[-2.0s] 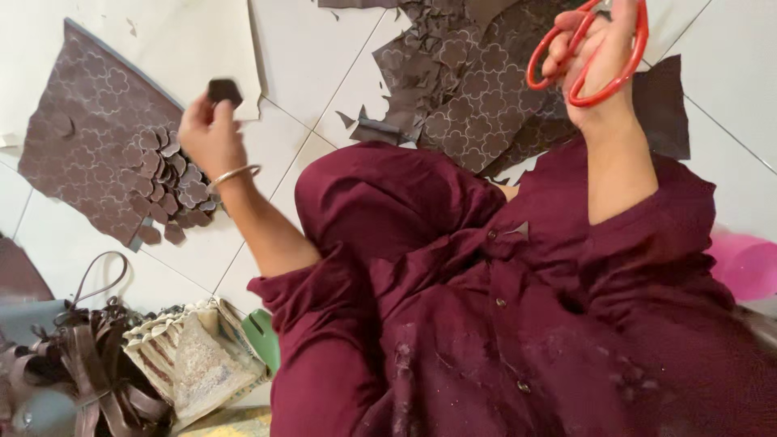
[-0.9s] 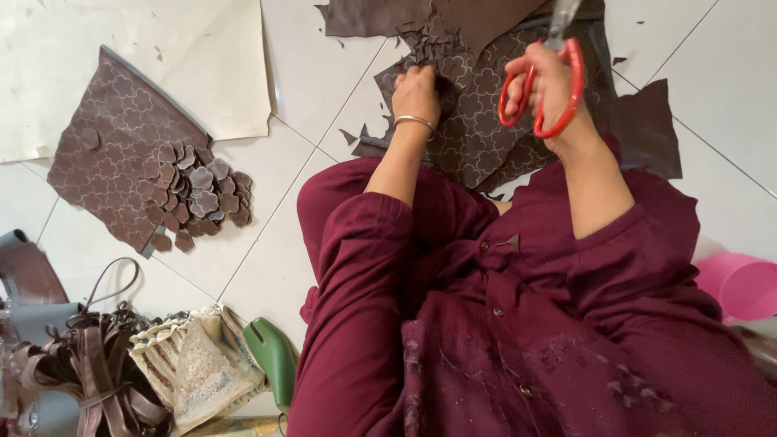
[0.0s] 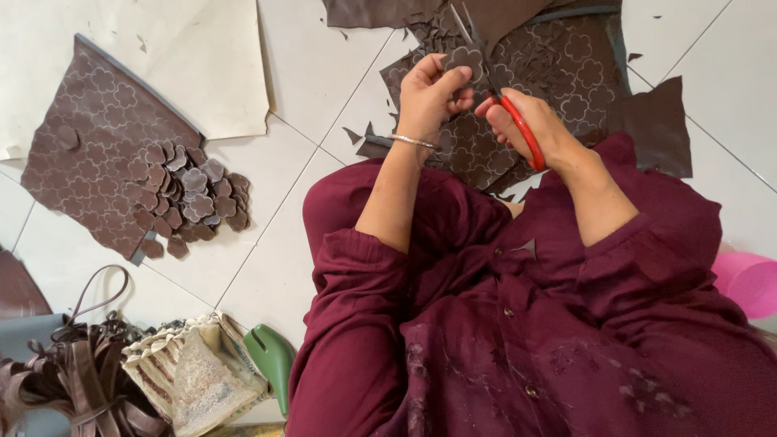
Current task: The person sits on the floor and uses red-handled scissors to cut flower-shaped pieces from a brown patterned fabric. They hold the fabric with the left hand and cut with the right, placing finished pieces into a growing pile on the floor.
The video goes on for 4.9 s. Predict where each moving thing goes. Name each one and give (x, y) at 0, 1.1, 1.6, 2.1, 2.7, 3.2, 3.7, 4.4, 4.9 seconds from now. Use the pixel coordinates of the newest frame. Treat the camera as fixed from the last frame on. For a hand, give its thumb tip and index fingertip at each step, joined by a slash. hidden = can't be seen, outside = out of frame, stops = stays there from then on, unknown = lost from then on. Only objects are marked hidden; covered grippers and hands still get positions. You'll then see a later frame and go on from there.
red-handled scissors: (495, 92) (532, 97) (534, 96) (542, 101) (545, 109) (550, 108) (548, 110) stops
small brown flower-shaped piece: (463, 64) (496, 66) (487, 61) (492, 67) (498, 72) (496, 69) (495, 73) (494, 82) (493, 82)
left hand: (465, 67)/(459, 66) (500, 59)/(499, 62) (497, 59)/(495, 60) (507, 66)/(502, 66) (513, 72)/(506, 76) (510, 66)/(504, 70) (511, 72)/(505, 71) (510, 80)/(505, 80) (509, 79)/(502, 83)
right hand: (486, 107)/(484, 113) (547, 110)/(511, 128) (560, 115)/(531, 135) (575, 122)/(530, 140) (587, 128)/(530, 146) (578, 134)/(528, 136) (578, 134)/(527, 140) (591, 138)/(558, 155) (593, 137)/(531, 153)

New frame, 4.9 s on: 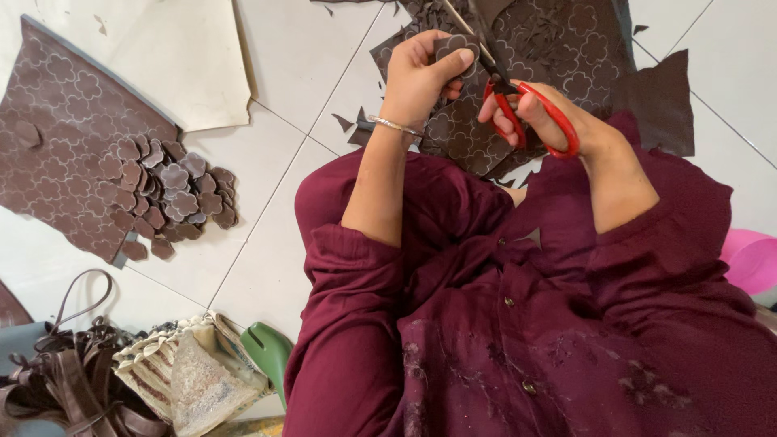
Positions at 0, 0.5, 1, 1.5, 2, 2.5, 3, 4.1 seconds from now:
red-handled scissors: (503, 83) (522, 65) (495, 84) (495, 85) (495, 89) stops
small brown flower-shaped piece: (455, 55) (444, 39) (452, 42) (446, 40) (460, 48) (460, 50) (455, 50) (458, 42)
left hand: (469, 52)/(464, 56) (453, 37)/(450, 33) (452, 35)/(446, 30) (451, 35)/(441, 29) (464, 43)/(452, 38) (464, 42)/(453, 39) (459, 43)/(448, 37) (463, 47)/(448, 45)
right hand: (532, 100)/(490, 121) (528, 76)/(497, 90) (487, 103)/(477, 103) (493, 111)/(475, 102) (496, 107)/(476, 110) (510, 108)/(485, 120) (514, 110)/(496, 127) (503, 117)/(472, 110)

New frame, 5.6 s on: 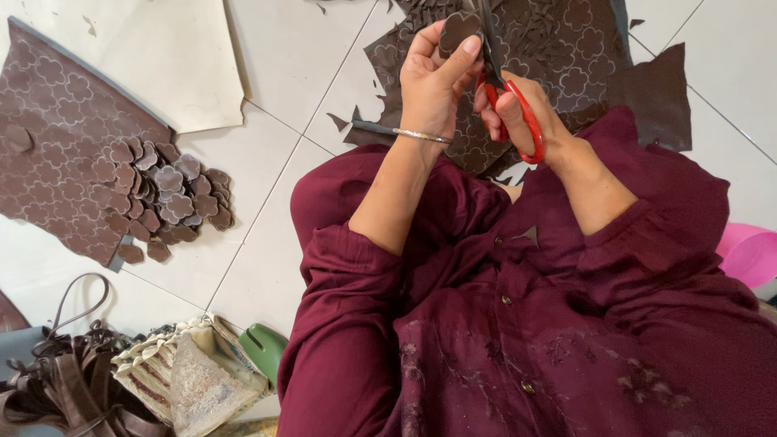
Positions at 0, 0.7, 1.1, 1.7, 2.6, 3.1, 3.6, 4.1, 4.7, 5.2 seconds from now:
red-handled scissors: (497, 78) (498, 80) (501, 82) (516, 63) (496, 76) (496, 83) (495, 85) (506, 71) (492, 83) (490, 86)
small brown flower-shaped piece: (461, 34) (460, 35) (462, 37) (449, 44) (455, 47) (457, 46) (458, 48) (452, 42) stops
left hand: (469, 44)/(456, 26) (472, 45)/(465, 22) (473, 46)/(466, 25) (456, 47)/(452, 37) (465, 46)/(457, 27) (466, 43)/(455, 23) (465, 45)/(456, 25) (461, 44)/(450, 32) (453, 43)/(443, 22) (455, 41)/(443, 25)
right hand: (515, 100)/(483, 108) (521, 97)/(485, 111) (524, 99)/(488, 113) (506, 78)/(494, 91) (493, 93)/(477, 95) (500, 103)/(478, 104) (510, 102)/(488, 116) (512, 83)/(486, 100) (485, 99)/(475, 103) (487, 105)/(474, 109)

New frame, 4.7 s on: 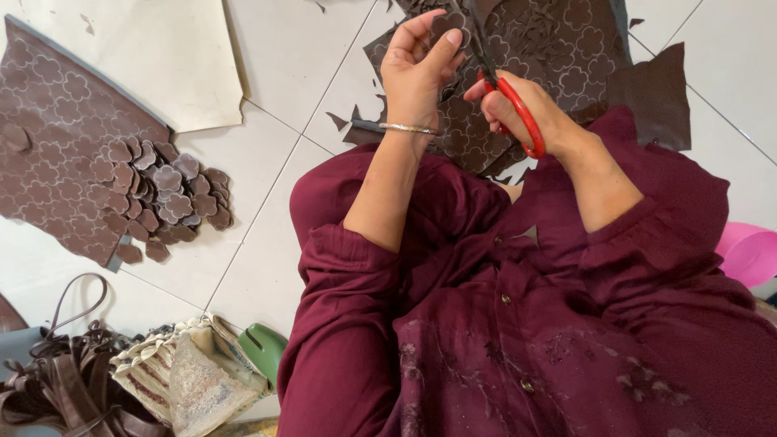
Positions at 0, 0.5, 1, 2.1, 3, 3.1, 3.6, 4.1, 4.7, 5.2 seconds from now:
red-handled scissors: (492, 76) (490, 79) (490, 80) (490, 82) (498, 69) (518, 58) (533, 51) (568, 21) (580, 7) (561, 13)
small brown flower-shaped piece: (450, 32) (447, 33) (450, 35) (449, 38) (457, 42) (469, 53) (463, 59) (284, 50) hidden hidden
brown fabric sheet with flower outlines: (471, 109) (471, 109) (471, 109) (471, 109) (471, 109) (471, 109) (471, 109) (471, 109) (471, 109) (487, 59)
left hand: (452, 35)/(441, 14) (454, 34)/(442, 16) (454, 37)/(443, 19) (456, 39)/(444, 23) (453, 39)/(451, 23) (456, 40)/(465, 29) (470, 56)/(475, 36) (272, 35)/(265, 26) (375, 29)/(354, 4) (448, 72)/(451, 47)
right hand: (485, 93)/(474, 98) (487, 98)/(474, 104) (500, 92)/(471, 104) (499, 94)/(472, 107) (501, 81)/(487, 105) (498, 69)/(489, 78) (501, 66)/(505, 64) (536, 23)/(525, 33) (555, 4)/(542, 12) (533, 16)/(520, 25)

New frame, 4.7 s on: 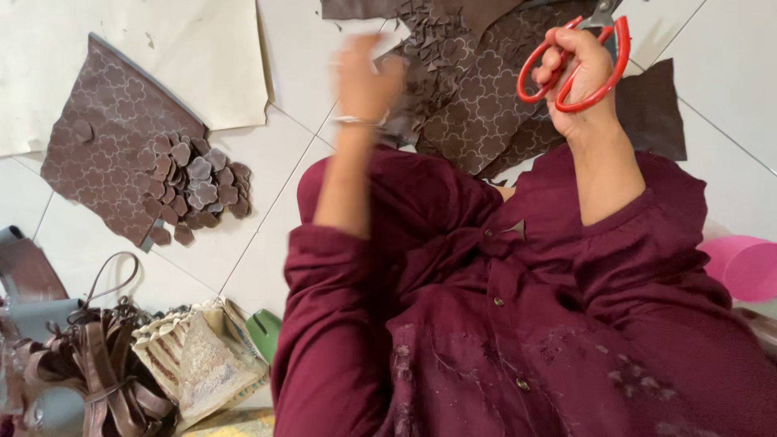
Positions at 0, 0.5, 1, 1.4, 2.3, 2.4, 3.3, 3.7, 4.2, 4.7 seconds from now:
red-handled scissors: (590, 34) (571, 39) (543, 60) (599, 43) (591, 48) (585, 54) (497, 108) stops
brown fabric sheet with flower outlines: (483, 102) (490, 74) (455, 31) (504, 23) (470, 59) (448, 32) (422, 25) (425, 32) stops
left hand: (396, 54)/(379, 32) (464, 94)/(467, 71) (458, 59)/(453, 44) (450, 63)/(464, 36) (459, 77)/(457, 75) (443, 45)/(444, 44) (451, 54)/(452, 50) (457, 58)/(455, 39) stops
right hand: (565, 31)/(554, 38) (544, 42)/(532, 51) (516, 55)/(515, 58) (564, 44)/(592, 14) (549, 49)/(577, 27) (549, 48)/(569, 28) (478, 125)/(481, 122) (485, 124)/(486, 129) (495, 122)/(495, 137) (504, 119)/(502, 138)

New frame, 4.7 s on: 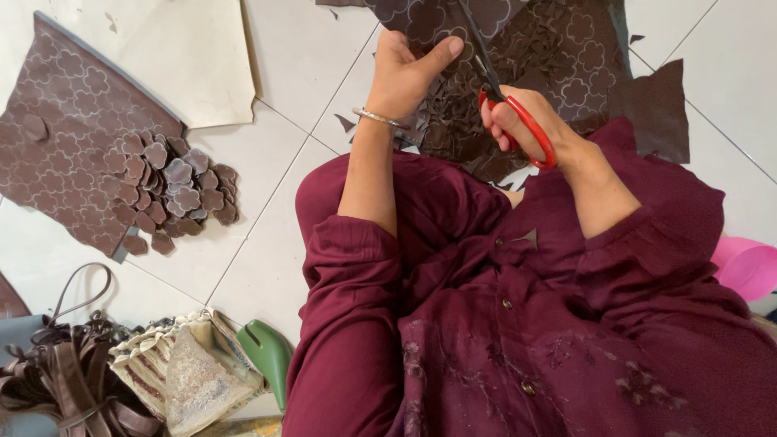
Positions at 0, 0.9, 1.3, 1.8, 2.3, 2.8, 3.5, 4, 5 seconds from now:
brown fabric sheet with flower outlines: (447, 18) (441, 19) (442, 23) (448, 34) (447, 34) (464, 38) (477, 42) (481, 45) (470, 47)
left hand: (457, 42)/(451, 20) (457, 41)/(452, 22) (456, 43)/(451, 24) (450, 59)/(443, 65) (449, 63)/(443, 67) (456, 72)/(455, 59) (465, 77)/(463, 55) (468, 82)/(466, 57) (448, 57)/(445, 39)

